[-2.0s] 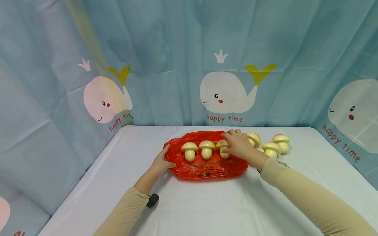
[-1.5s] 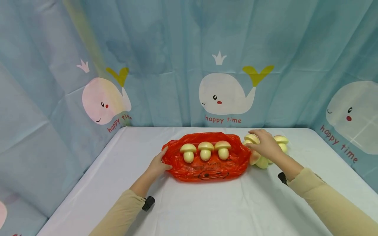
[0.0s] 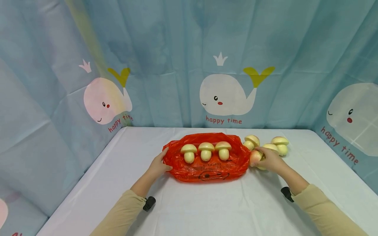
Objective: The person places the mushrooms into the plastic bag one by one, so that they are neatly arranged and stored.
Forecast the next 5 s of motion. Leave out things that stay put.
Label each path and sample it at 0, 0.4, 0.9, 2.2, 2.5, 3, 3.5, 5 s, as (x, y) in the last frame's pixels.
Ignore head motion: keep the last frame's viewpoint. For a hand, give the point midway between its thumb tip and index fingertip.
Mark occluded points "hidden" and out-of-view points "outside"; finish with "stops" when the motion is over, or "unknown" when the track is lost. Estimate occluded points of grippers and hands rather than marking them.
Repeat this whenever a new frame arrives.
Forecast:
cream toy mushroom with pink-tinted cap: (257, 159) (260, 157) (257, 151) (228, 149) (220, 149) (208, 152) (195, 157) (181, 161)
right hand: (251, 158) (256, 154) (256, 146) (228, 143) (220, 144) (207, 147) (195, 151) (181, 162)

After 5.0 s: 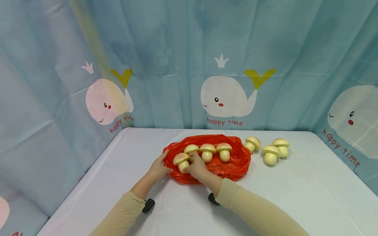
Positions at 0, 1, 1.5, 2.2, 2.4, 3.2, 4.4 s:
cream toy mushroom: (270, 155) (270, 155) (270, 154) (270, 154) (270, 154) (269, 154) (262, 145)
right hand: (182, 164) (224, 151) (249, 147) (267, 147) (269, 149) (270, 150) (263, 141)

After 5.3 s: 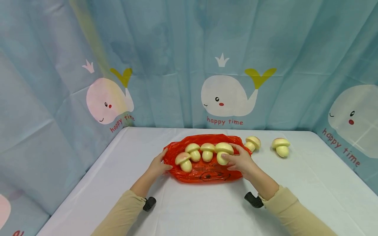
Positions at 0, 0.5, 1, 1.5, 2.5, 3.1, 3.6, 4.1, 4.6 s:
cream toy mushroom: (224, 153) (209, 156) (202, 163) (201, 165) stops
right hand: (223, 150) (208, 153) (199, 159) (200, 162) (190, 149) (188, 149) (186, 150) (178, 160) (176, 163)

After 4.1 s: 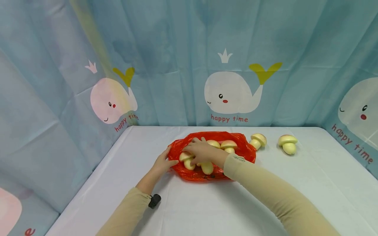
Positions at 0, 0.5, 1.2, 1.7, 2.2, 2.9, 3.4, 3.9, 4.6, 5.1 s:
right hand: (182, 159) (180, 162) (196, 163) (199, 162) (199, 161) (215, 150) (258, 133) (277, 132) (290, 139) (291, 142)

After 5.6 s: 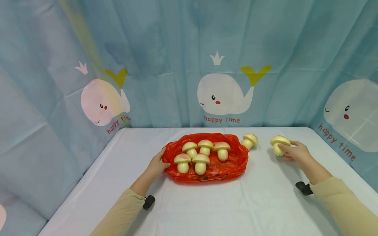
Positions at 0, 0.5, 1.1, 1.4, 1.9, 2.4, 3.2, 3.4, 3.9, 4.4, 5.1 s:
cream toy mushroom: (280, 146) (281, 146) (274, 146) (267, 147) (254, 149) (243, 152) (220, 160) (218, 162) stops
right hand: (285, 144) (285, 145) (278, 145) (269, 147) (256, 147) (242, 149) (218, 158) (217, 160) (218, 161) (231, 156) (248, 143)

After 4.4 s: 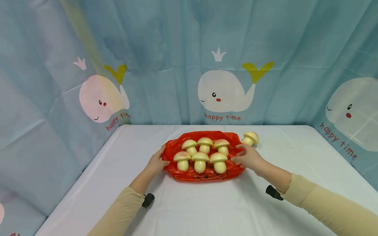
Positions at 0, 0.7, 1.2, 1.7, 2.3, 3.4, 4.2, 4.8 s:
cream toy mushroom: (250, 139) (250, 139) (250, 139) (249, 139) (249, 139) (255, 136) (251, 134) (239, 142)
right hand: (231, 154) (248, 141) (252, 135) (250, 135) (248, 135) (256, 132) (251, 130) (237, 138)

